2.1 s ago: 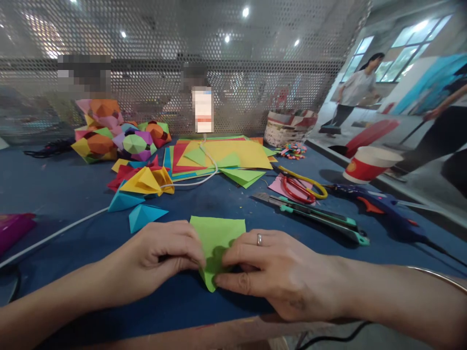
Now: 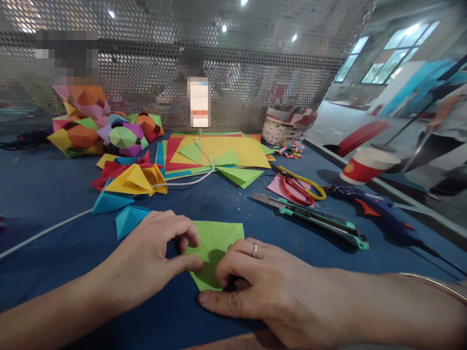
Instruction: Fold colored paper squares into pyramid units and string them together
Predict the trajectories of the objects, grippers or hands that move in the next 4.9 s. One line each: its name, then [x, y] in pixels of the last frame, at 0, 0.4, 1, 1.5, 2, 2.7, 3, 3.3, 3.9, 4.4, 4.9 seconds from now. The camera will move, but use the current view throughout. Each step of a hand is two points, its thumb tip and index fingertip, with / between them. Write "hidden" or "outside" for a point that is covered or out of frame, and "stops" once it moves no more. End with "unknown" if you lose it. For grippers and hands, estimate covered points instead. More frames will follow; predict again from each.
green origami paper: [212, 253] [211, 253] [212, 252] [211, 253] [217, 253] [218, 251] [216, 245] [222, 252] [217, 251] [213, 248] [213, 246]
left hand: [196, 253]/[194, 252] [185, 243]/[186, 237] [199, 265]/[192, 275] [183, 234]/[170, 242] [199, 327]/[212, 278] [202, 284]/[221, 280] [177, 263]/[216, 265] [178, 252]/[212, 256] [206, 297]/[223, 296] [205, 292]/[224, 296] unknown
right hand: [232, 331]/[198, 305] [234, 326]/[199, 307] [232, 318]/[196, 304] [236, 320]/[198, 307] [256, 222]/[227, 216] [257, 236]/[224, 218] [244, 229]/[222, 235] [250, 248]/[229, 270] [230, 265]/[238, 265] [213, 256]/[226, 256] [212, 258]/[225, 255]

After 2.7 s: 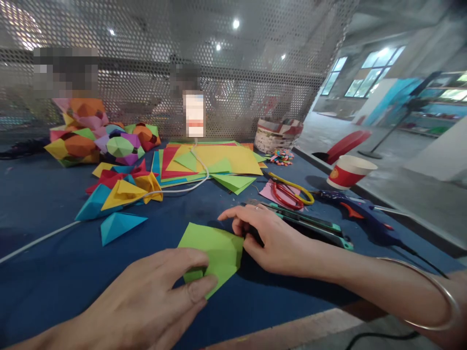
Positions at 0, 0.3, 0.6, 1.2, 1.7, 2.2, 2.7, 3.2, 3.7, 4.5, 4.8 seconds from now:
left hand: [195, 286]/[214, 283] [171, 268]/[209, 268] [173, 256]/[205, 259] [199, 300]/[216, 299] [199, 295]/[218, 299] unknown
right hand: [249, 239]/[218, 223] [236, 232]/[215, 239] [242, 250]/[222, 273] [222, 267]/[231, 267] [207, 260]/[220, 260] [206, 263]/[219, 259] [208, 261]/[220, 257] [209, 271]/[218, 250] [234, 234]/[224, 231] [207, 241]/[216, 225] [213, 240]/[220, 227]

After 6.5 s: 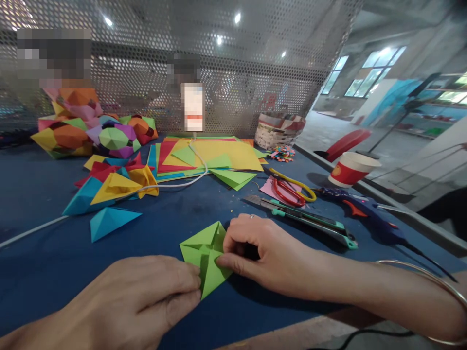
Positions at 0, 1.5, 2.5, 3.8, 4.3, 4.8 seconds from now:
green origami paper: [207, 257] [206, 253] [210, 257] [189, 193] [179, 191] [180, 204]
left hand: [175, 306]/[201, 299] [190, 295]/[216, 295] [191, 323]/[206, 310] [181, 183]/[177, 175] [170, 179]/[166, 170] [184, 191]/[183, 173]
right hand: [212, 262]/[231, 266] [210, 267]/[233, 263] [225, 278]/[233, 247] [182, 203]/[195, 182] [169, 191]/[178, 200] [173, 212]/[193, 219]

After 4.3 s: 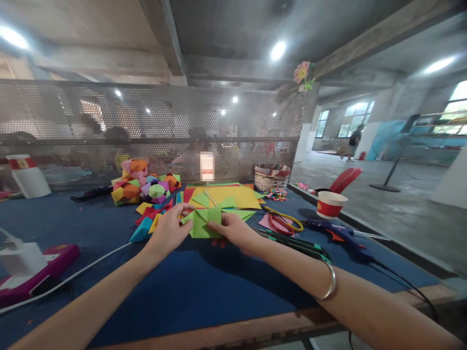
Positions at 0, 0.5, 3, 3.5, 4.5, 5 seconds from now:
green origami paper: [204, 223] [205, 231] [214, 222] stops
left hand: [198, 215]/[195, 210] [207, 222]/[206, 211] unknown
right hand: [200, 222]/[203, 228] [202, 234]/[213, 240] [211, 228]/[213, 229] [210, 223]/[211, 225] [210, 230]/[214, 230] [216, 232]/[215, 233]

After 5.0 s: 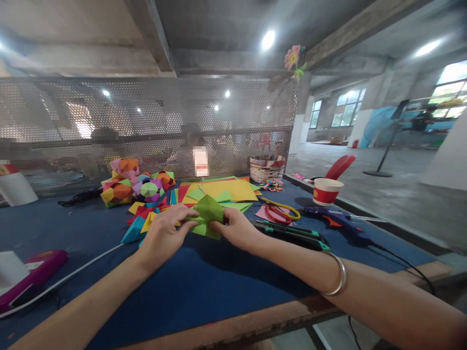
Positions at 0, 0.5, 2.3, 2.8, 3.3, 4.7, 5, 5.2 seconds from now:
green origami paper: [207, 216] [206, 213] [207, 228] [206, 231] [207, 227] [206, 231] [205, 226] [206, 227]
left hand: [201, 218]/[198, 217] [198, 216]/[197, 215] [202, 222]/[194, 227] unknown
right hand: [210, 227]/[209, 228] [210, 220]/[202, 222] [202, 232]/[204, 237] [204, 230]/[203, 238] [205, 227]/[203, 234] [204, 232]/[207, 237] [202, 227]/[203, 234] [202, 229]/[197, 227]

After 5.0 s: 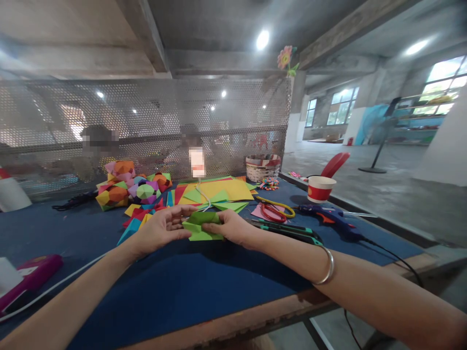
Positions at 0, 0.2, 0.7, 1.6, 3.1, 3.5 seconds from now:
green origami paper: [201, 227] [202, 228] [200, 230] [199, 224] [191, 231] [193, 232]
left hand: [194, 224]/[197, 213] [194, 221]/[196, 212] [196, 223]/[194, 222] [201, 226]/[200, 226] [195, 219]/[196, 217] unknown
right hand: [198, 227]/[200, 234] [198, 229]/[193, 227] [199, 232]/[199, 232] [203, 228]/[204, 232] [195, 234]/[199, 234] [201, 232]/[199, 220]

